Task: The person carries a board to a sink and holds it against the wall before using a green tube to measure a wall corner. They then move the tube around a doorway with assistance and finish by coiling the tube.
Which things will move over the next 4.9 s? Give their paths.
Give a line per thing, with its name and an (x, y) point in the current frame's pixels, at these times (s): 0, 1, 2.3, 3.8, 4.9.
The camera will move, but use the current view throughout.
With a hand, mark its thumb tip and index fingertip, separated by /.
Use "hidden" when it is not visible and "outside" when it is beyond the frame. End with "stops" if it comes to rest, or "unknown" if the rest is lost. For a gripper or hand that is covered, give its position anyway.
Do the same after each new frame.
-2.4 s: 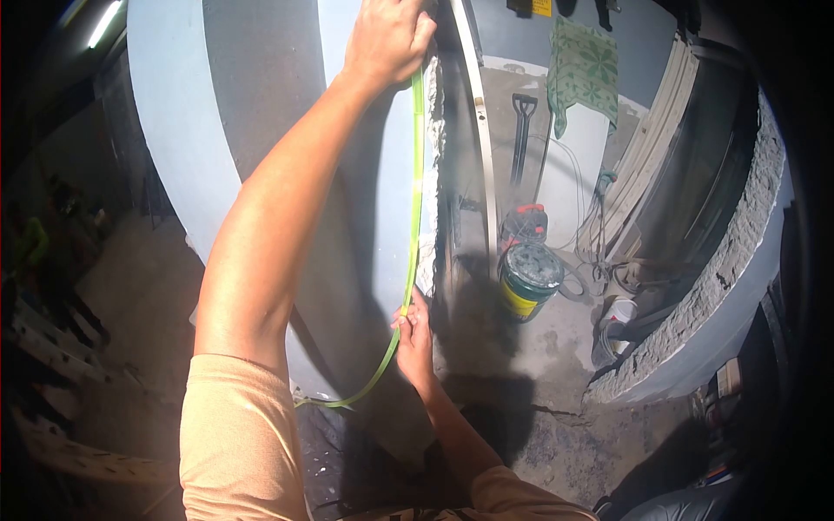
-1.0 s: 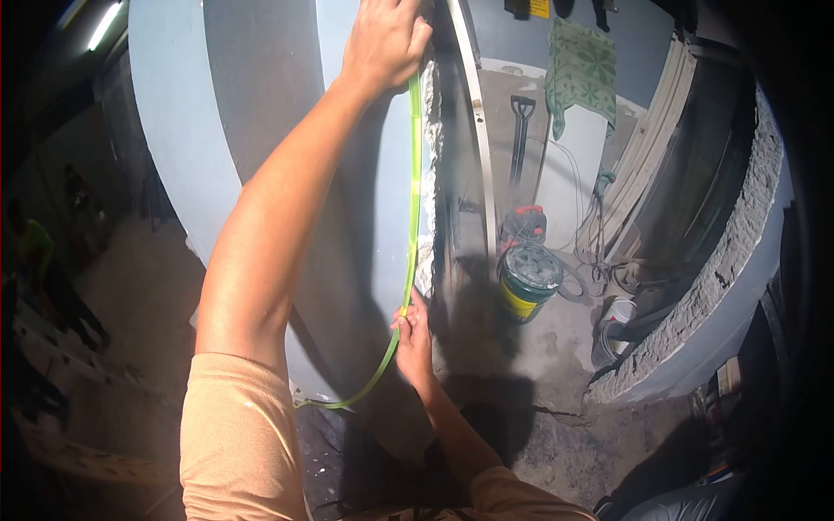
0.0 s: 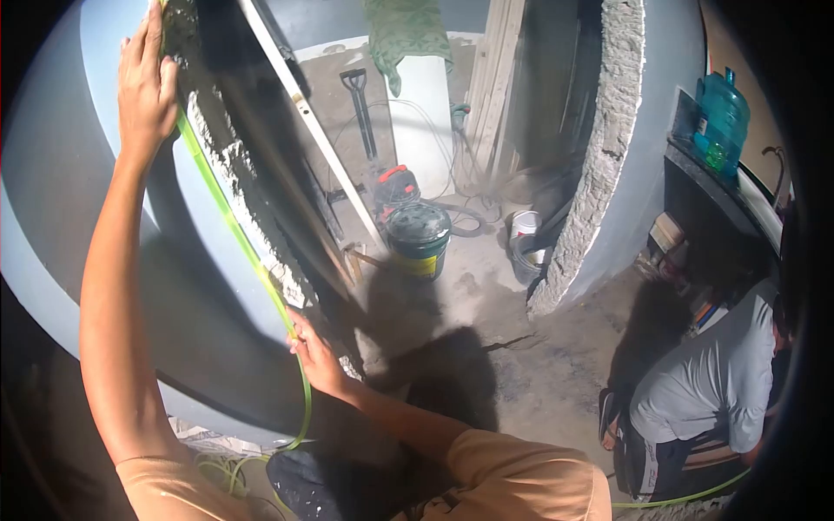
long green translucent tube: (244, 241) (253, 252) (249, 252) (177, 62) (163, 5)
left hand: (164, 51)/outside (175, 62)/(154, 38) (160, 60)/(158, 26) (216, 483)/(191, 459) (521, 424)/(494, 434)
right hand: (298, 338)/(290, 308) (299, 341)/(292, 310) (293, 341)/(286, 312) outside outside

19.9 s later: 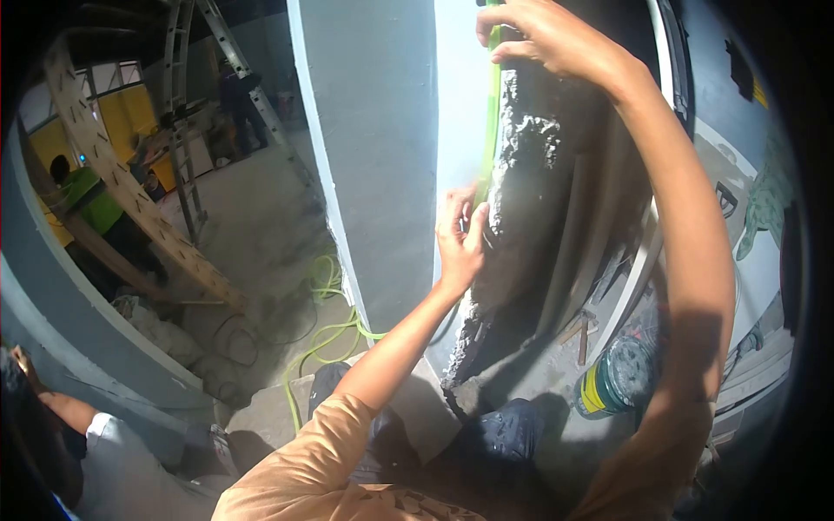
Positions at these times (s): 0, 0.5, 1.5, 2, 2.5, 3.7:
long green translucent tube: (491, 130) (488, 118) (491, 1) hidden hidden hidden
left hand: (484, 204)/(479, 184) (481, 203)/(475, 180) (475, 119)/(450, 77) unknown
right hand: outside (483, 32)/(472, 16) (501, 35)/(485, 22) (509, 39)/(494, 17) (548, 148)/(532, 133) unknown

